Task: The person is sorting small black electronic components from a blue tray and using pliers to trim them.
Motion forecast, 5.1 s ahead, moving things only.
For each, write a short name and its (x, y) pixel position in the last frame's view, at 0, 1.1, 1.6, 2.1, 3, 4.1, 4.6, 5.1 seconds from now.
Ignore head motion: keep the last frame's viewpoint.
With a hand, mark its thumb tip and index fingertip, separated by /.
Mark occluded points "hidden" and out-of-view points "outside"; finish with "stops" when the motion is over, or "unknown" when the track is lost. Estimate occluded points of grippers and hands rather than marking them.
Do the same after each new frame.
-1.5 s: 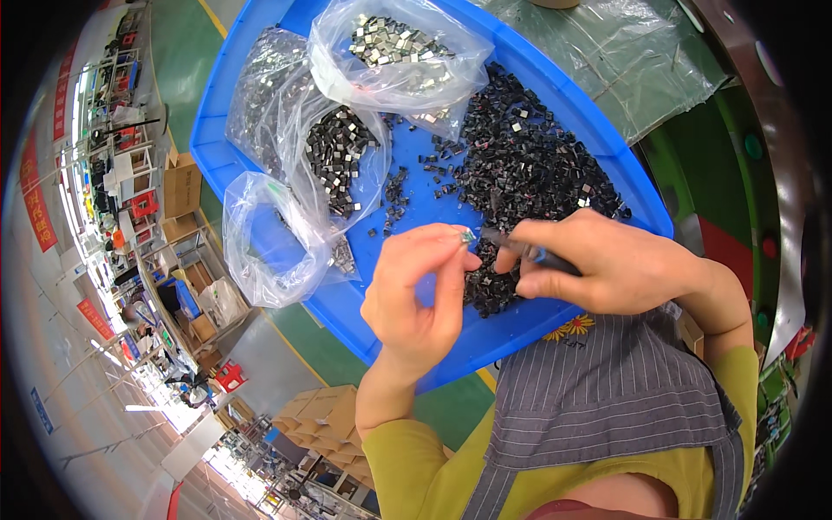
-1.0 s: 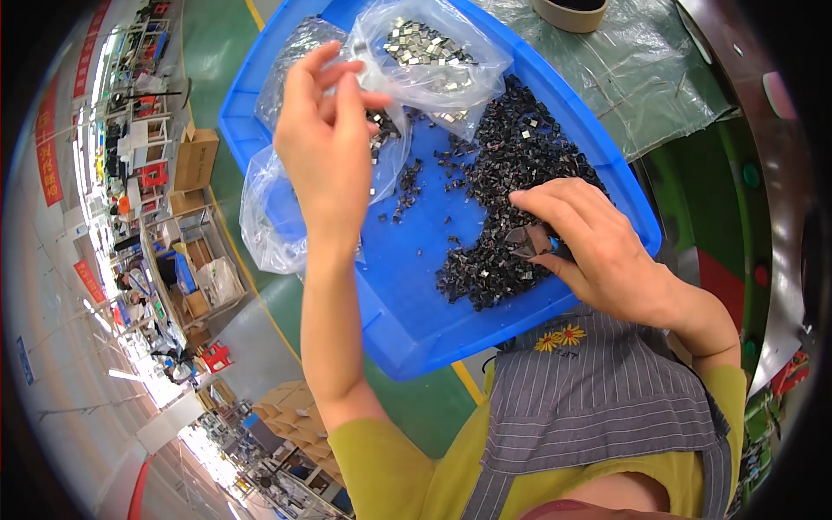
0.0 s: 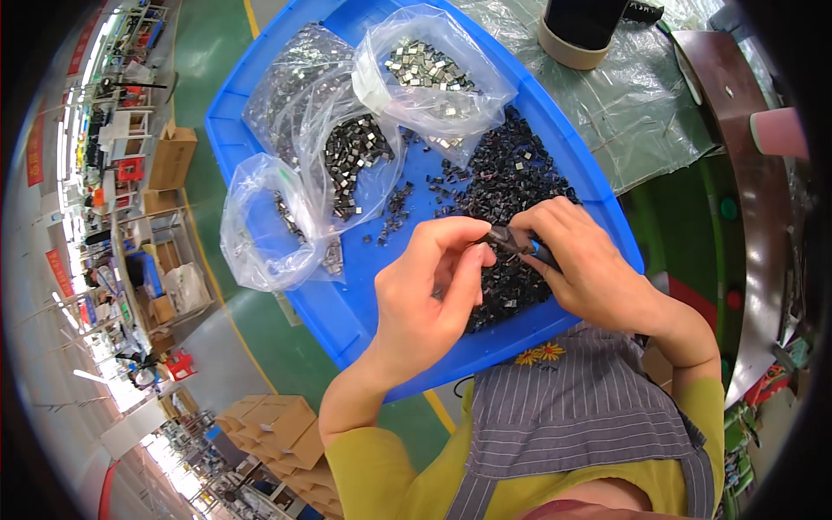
black and blue cutting pliers: (529, 246) (540, 249) (540, 245) (547, 242) (521, 262) (517, 265) (520, 258) (522, 266)
small square electronic component: (486, 239) (499, 242) (502, 237) (511, 231) (489, 249) (482, 250) (482, 240) (496, 257)
left hand: (472, 248)/(470, 220) (492, 250)/(494, 204) (492, 244)/(496, 200) (497, 240)/(504, 196) (483, 257)/(475, 216) (476, 250)/(473, 234) (479, 260)/(479, 225) (480, 263)/(498, 217)
right hand: (531, 262)/(522, 232) (523, 267)/(517, 230) (523, 265)/(514, 225) (527, 263)/(531, 236) (510, 284)/(521, 270) (511, 290)/(518, 276) (512, 284)/(520, 268) (512, 288)/(513, 274)

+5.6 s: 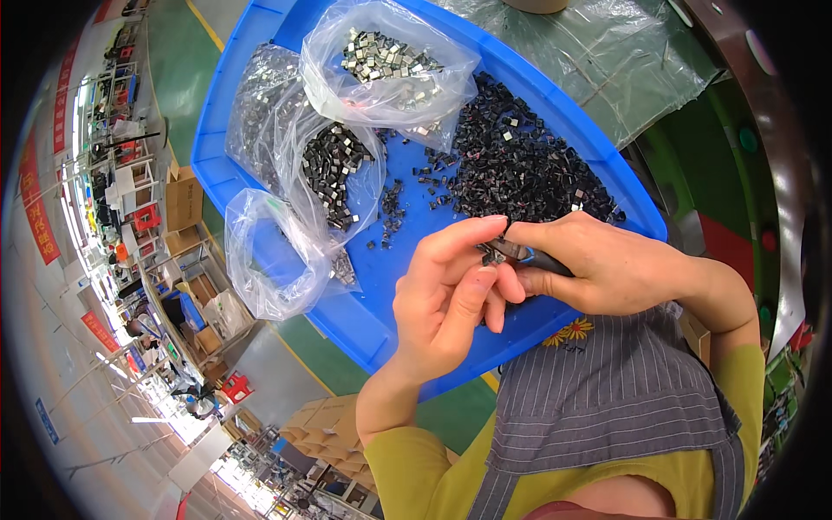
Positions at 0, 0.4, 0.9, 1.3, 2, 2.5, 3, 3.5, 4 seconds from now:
small square electronic component: (491, 257) (471, 249) (475, 245) (474, 242) (476, 251) (476, 246) (465, 244) (472, 249) (473, 252)
left hand: (485, 267)/(487, 209) (464, 256)/(470, 201) (474, 250)/(472, 194) (471, 247)/(481, 219) (481, 251)/(486, 263) (481, 246)/(486, 266) (471, 243)/(480, 248) (476, 246)/(482, 258) (479, 251)/(481, 266)
right hand: (521, 282)/(519, 266) (525, 284)/(525, 278) (523, 294)/(521, 272) (517, 284)/(527, 262) (524, 292)/(530, 266) (522, 291)/(538, 264) (523, 295)/(524, 265) (524, 294)/(525, 268) (524, 300)/(532, 273)

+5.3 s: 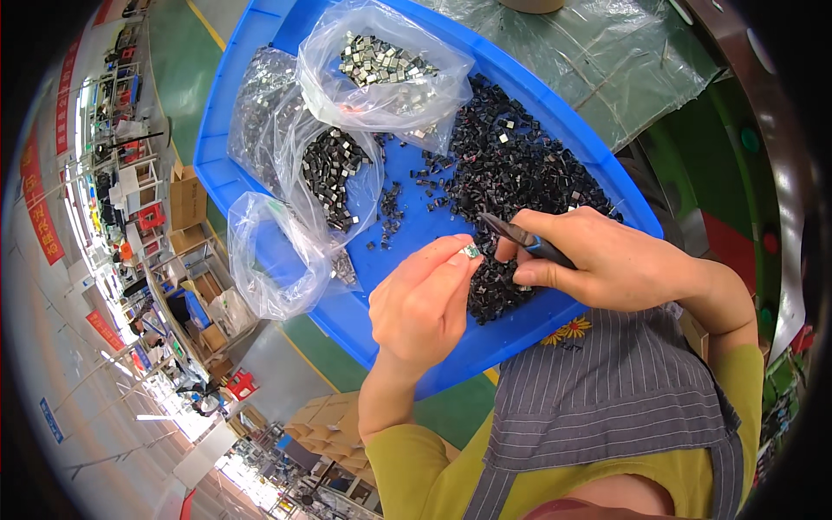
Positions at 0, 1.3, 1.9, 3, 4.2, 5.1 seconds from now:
black and blue cutting pliers: (530, 242) hidden (557, 227) (534, 234) (535, 232) (541, 229)
left hand: (476, 253)/(458, 246) (478, 253)/(474, 251) (339, 163)/(334, 158) (494, 246)/(474, 203) (494, 240)/(477, 196) (488, 237)/(494, 186)

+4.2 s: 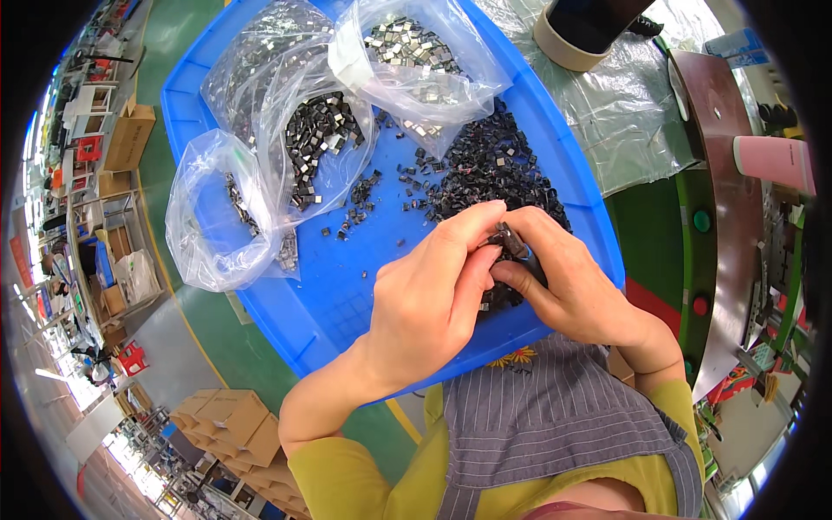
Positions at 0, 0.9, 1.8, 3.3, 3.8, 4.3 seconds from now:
black and blue cutting pliers: (521, 252) (523, 251) (501, 265) (494, 268) (499, 267) (503, 272)
small square electronic component: (495, 239) (498, 236) (479, 247) (465, 248) (471, 250) (481, 266)
left hand: (488, 250)/(494, 203) (487, 245)/(506, 199) (473, 253)/(470, 208) (458, 246)/(452, 226) (459, 250)/(461, 235) (462, 260)/(485, 216)
right hand: (500, 270)/(493, 228) (500, 270)/(509, 239) (489, 291)/(486, 269) (489, 294)/(490, 271) (487, 293)/(488, 269) (488, 294)/(483, 273)

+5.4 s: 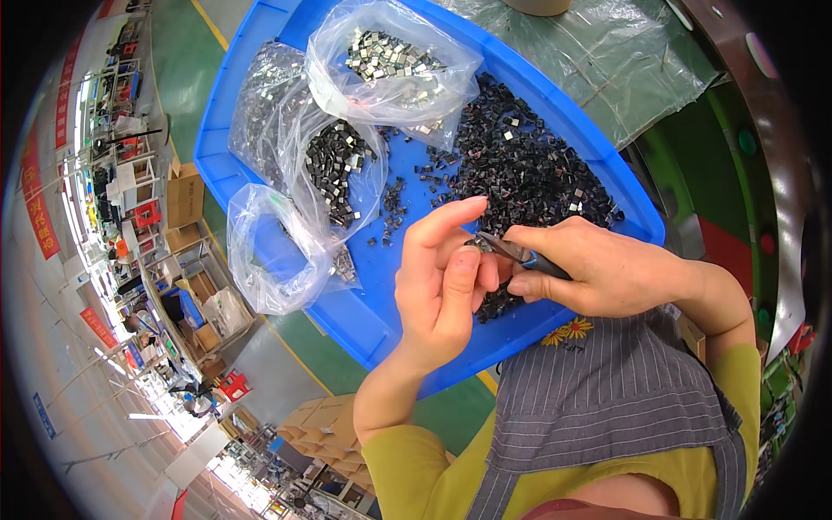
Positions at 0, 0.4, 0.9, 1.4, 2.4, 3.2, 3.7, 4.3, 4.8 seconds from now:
black and blue cutting pliers: (524, 256) (521, 252) (527, 252) (537, 230) (541, 232) (529, 244) (530, 241) (531, 228) (544, 233)
small square electronic component: (472, 243) (475, 236) (481, 245) (486, 254) (373, 117) hidden hidden hidden hidden
small square electronic component: hidden hidden hidden hidden hidden hidden hidden (459, 211) (478, 224)
left hand: (471, 249)/(468, 197) (478, 240)/(469, 192) (489, 247)/(476, 238) (488, 258)/(471, 245) (367, 133)/(356, 112) (356, 163)/(345, 160) (357, 164)/(345, 161) (459, 229)/(448, 194) (468, 240)/(453, 196)
right hand: (515, 287)/(505, 265) (514, 285)/(515, 257) (516, 286)/(520, 266) (523, 255)/(522, 237) (544, 256)/(529, 213) (532, 260)/(524, 230) (533, 256)/(523, 226) (531, 250)/(521, 216) (532, 253)/(519, 218)

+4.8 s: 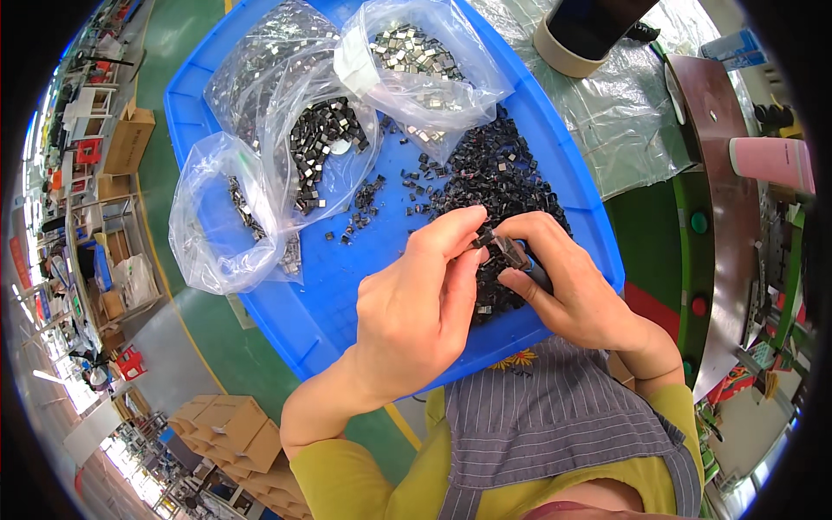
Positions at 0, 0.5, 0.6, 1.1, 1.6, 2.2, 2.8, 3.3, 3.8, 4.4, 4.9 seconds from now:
black and blue cutting pliers: (524, 261) (527, 260) (527, 261) (526, 257) (526, 257) (525, 257) (527, 257) (529, 264) (505, 267) (501, 270) (499, 271)
small square electronic component: (484, 238) (497, 252) (496, 251) (497, 247) (495, 245) (495, 243) (497, 243) (502, 251) (469, 241) stops
left hand: (464, 252)/(470, 205) (480, 261)/(496, 212) (480, 259)/(496, 211) (480, 256)/(496, 207) (479, 253)/(497, 205) (478, 251)/(495, 206) (481, 249)/(494, 202) (496, 261)/(517, 226) (456, 242)/(450, 223) (452, 244)/(443, 225) (464, 246)/(451, 231)
right hand: (506, 279)/(505, 243) (505, 280)/(501, 237) (504, 278)/(502, 236) (505, 277)/(504, 234) (505, 276)/(504, 234) (504, 276)/(504, 233) (504, 277)/(511, 242) (502, 273)/(521, 259) (498, 290)/(502, 274) (494, 295)/(502, 276) (493, 302)/(500, 280)

